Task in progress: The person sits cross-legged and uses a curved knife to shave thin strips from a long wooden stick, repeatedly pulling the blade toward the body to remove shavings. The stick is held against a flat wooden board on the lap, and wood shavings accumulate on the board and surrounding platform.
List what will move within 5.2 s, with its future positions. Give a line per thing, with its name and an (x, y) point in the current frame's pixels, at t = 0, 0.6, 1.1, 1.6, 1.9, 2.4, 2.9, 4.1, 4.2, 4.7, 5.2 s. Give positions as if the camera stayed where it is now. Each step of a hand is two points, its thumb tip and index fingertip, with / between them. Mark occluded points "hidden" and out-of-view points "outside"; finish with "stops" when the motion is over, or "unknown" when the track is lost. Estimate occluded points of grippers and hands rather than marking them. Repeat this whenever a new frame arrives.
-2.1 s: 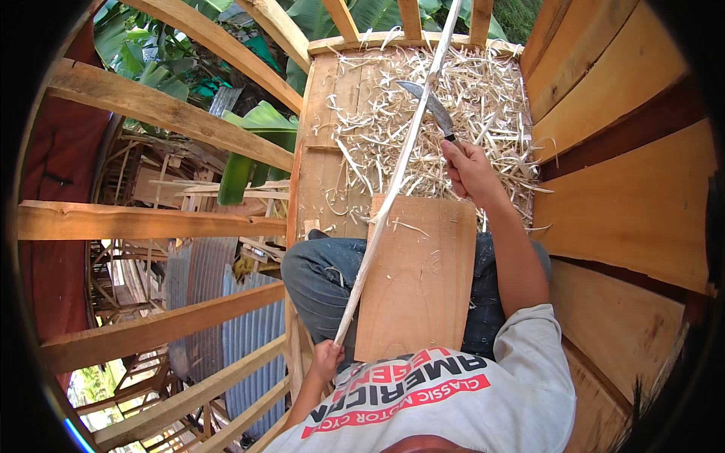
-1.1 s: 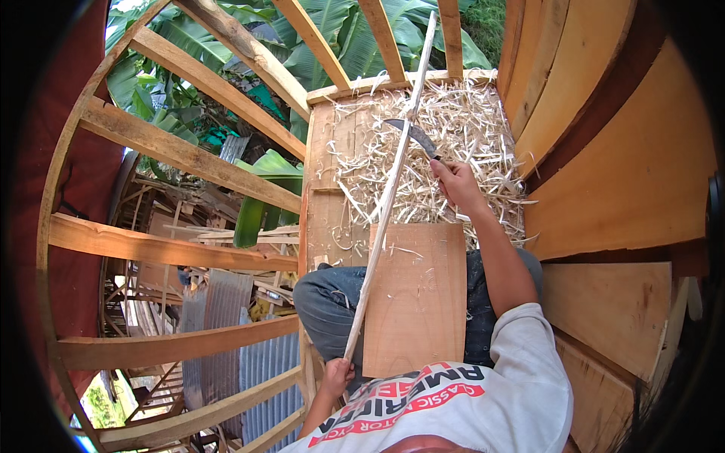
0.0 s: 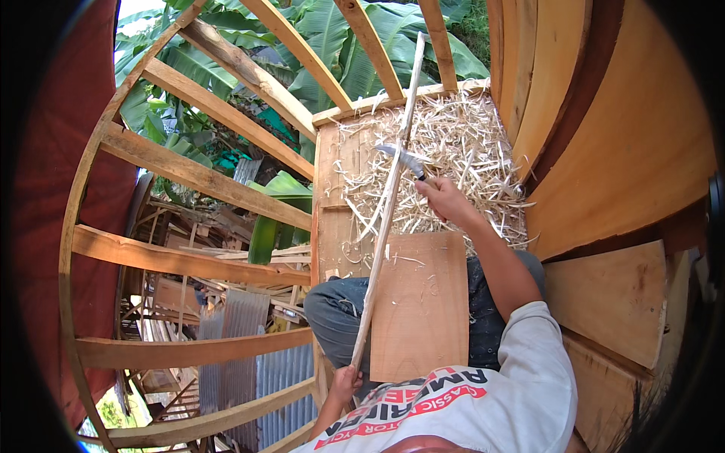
curved knife with dark handle: (415, 168) (401, 187) (396, 188) (402, 183) (414, 160) (423, 147) (430, 145) (411, 175) (418, 161) (469, 112) (480, 150)
long pale wooden stick: (389, 204) (382, 206) (387, 206) (389, 203) (389, 200) (391, 198) (400, 198) (399, 198) (401, 198) (409, 197) (427, 204)
right hand: (418, 190)/(428, 206) (413, 199)/(425, 214) (415, 187)/(424, 204) (413, 195)/(424, 209) (418, 183)/(426, 199) (422, 169)/(427, 186) (422, 172)/(428, 188) (421, 186)/(434, 203) (424, 179)/(433, 194) (479, 127)/(486, 146) (476, 161)/(478, 182)

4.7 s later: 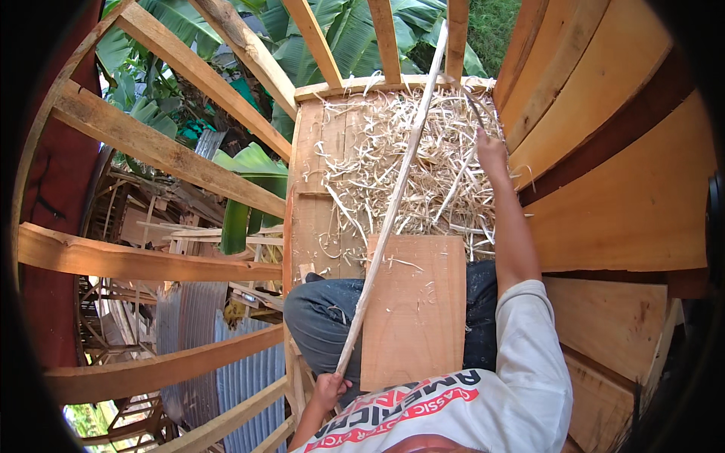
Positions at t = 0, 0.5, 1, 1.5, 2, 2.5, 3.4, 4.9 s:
curved knife with dark handle: (476, 113) (488, 156) (446, 232) (418, 306) (415, 296) (422, 275) (415, 307) (414, 198)
long pale wooden stick: (398, 193) (417, 202) (411, 230) (406, 245) (408, 251) (409, 253) (417, 254) (386, 260)
left hand: (339, 371)/(346, 390) (345, 375)/(353, 390) (363, 377)/(353, 387) (371, 376)/(356, 387) (372, 377)/(360, 386) (374, 378)/(361, 386) (374, 382)/(357, 391) (367, 375)/(357, 389)
right hand: (485, 131)/(487, 150) (483, 166)/(480, 188) (447, 252)/(458, 259) (418, 317)/(440, 315) (415, 304)/(442, 302) (418, 286)/(446, 279) (414, 312)/(443, 307) (420, 204)/(453, 214)

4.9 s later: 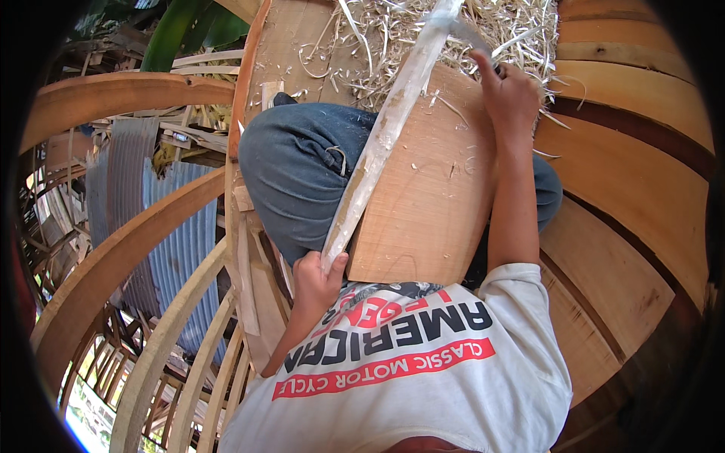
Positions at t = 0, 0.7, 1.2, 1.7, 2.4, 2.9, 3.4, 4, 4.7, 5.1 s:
curved knife with dark handle: (473, 40) (421, 169) (403, 134) (534, 29) (415, 118) (531, 36) (489, 137) (437, 145) (543, 43) (433, 136)
long pale wooden stick: (403, 96) (407, 91) (397, 80) (415, 90) (395, 85) (431, 93) (427, 93) (410, 89) (432, 98) (404, 85)
left hand: (346, 253)/(326, 270) (323, 256)/(316, 279) (310, 246)/(317, 279) (310, 248)/(320, 280) (301, 244)/(330, 272) (309, 252)/(334, 269) (338, 265)/(332, 270) (343, 262)/(323, 269) (345, 268)/(323, 273) (336, 268)/(315, 275)
right hand: (487, 50)/(508, 83) (424, 181)/(455, 185) (405, 149)/(450, 148) (524, 41)/(541, 82) (416, 131)/(462, 132) (528, 47)/(541, 87) (490, 150)/(509, 177) (440, 159)/(483, 163) (543, 55)/(556, 95) (435, 147)/(479, 151)

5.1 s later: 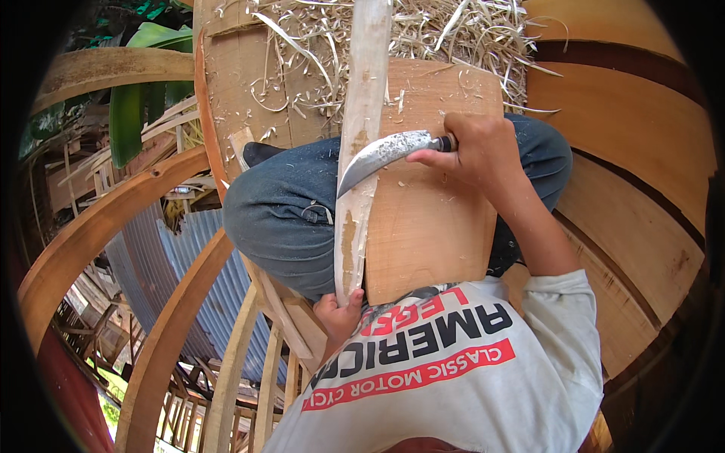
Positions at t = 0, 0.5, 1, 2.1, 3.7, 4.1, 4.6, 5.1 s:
curved knife with dark handle: (408, 143) (411, 72) hidden outside outside outside (456, 17) outside
long pale wooden stick: (366, 85) (372, 76) (376, 71) (369, 27) (414, 26) (414, 30) (403, 28) (405, 21)
right hand: (413, 156)/(463, 141) (411, 81)/(463, 69) outside outside (508, 39)/(495, 17) (509, 33)/(497, 11) (507, 19)/(495, 1) (492, 28)/(480, 2)

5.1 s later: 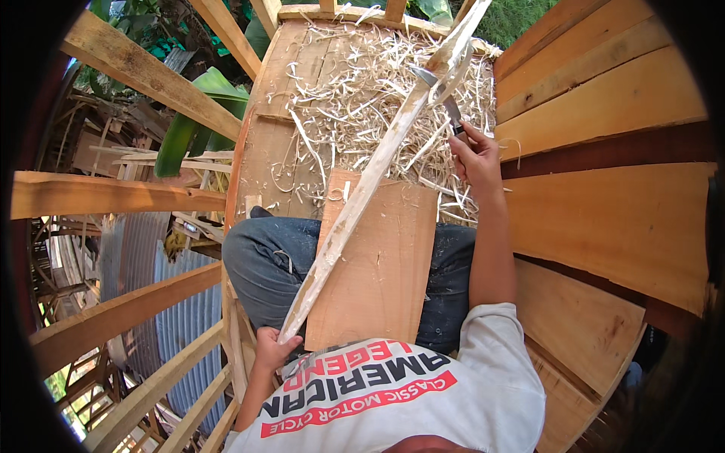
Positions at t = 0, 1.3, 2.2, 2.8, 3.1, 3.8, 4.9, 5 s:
curved knife with dark handle: (450, 105) (410, 143) (421, 134) (443, 109) (428, 124) (503, 116) (438, 116) (430, 121)
long pale wooden stick: (391, 145) (380, 148) (373, 150) (371, 152) (366, 160) stops
left hand: (299, 338)/(294, 342) (295, 340)/(288, 344) (294, 338)/(286, 347) (294, 338)/(283, 350) (292, 339)/(282, 351) (292, 339)/(283, 350) (297, 340)/(293, 343) (298, 341)/(293, 343)
right hand: (436, 153)/(437, 133) (441, 154)/(429, 157) (456, 136)/(442, 143) (453, 135)/(442, 142) (454, 132)/(443, 140) (493, 135)/(480, 140) (445, 141)/(443, 145) (438, 142)/(443, 147)

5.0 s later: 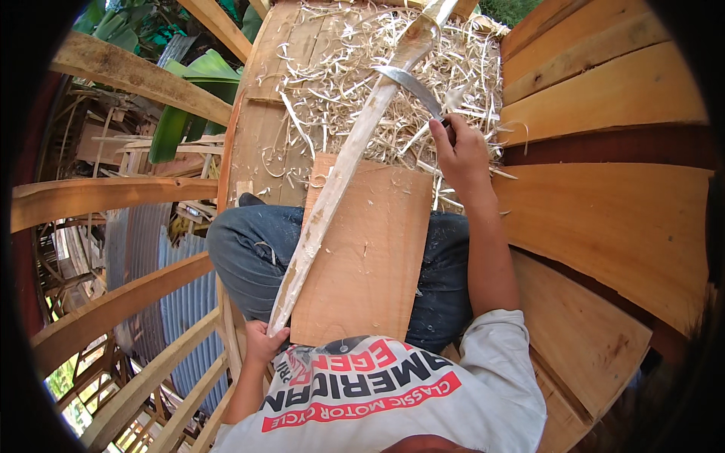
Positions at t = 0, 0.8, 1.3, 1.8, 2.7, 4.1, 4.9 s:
curved knife with dark handle: (426, 99) (426, 68) (422, 77) (476, 54) (478, 95) (382, 190) (388, 200)
long pale wooden stick: (360, 136) (370, 138) (375, 138) (386, 143) (380, 145) (343, 194) (352, 211)
right hand: (434, 122)/(441, 128) (428, 76)/(463, 103) (430, 78)/(456, 103) (466, 71)/(474, 100) (473, 104)/(459, 136) (380, 202)/(422, 210) (389, 207)/(421, 220)

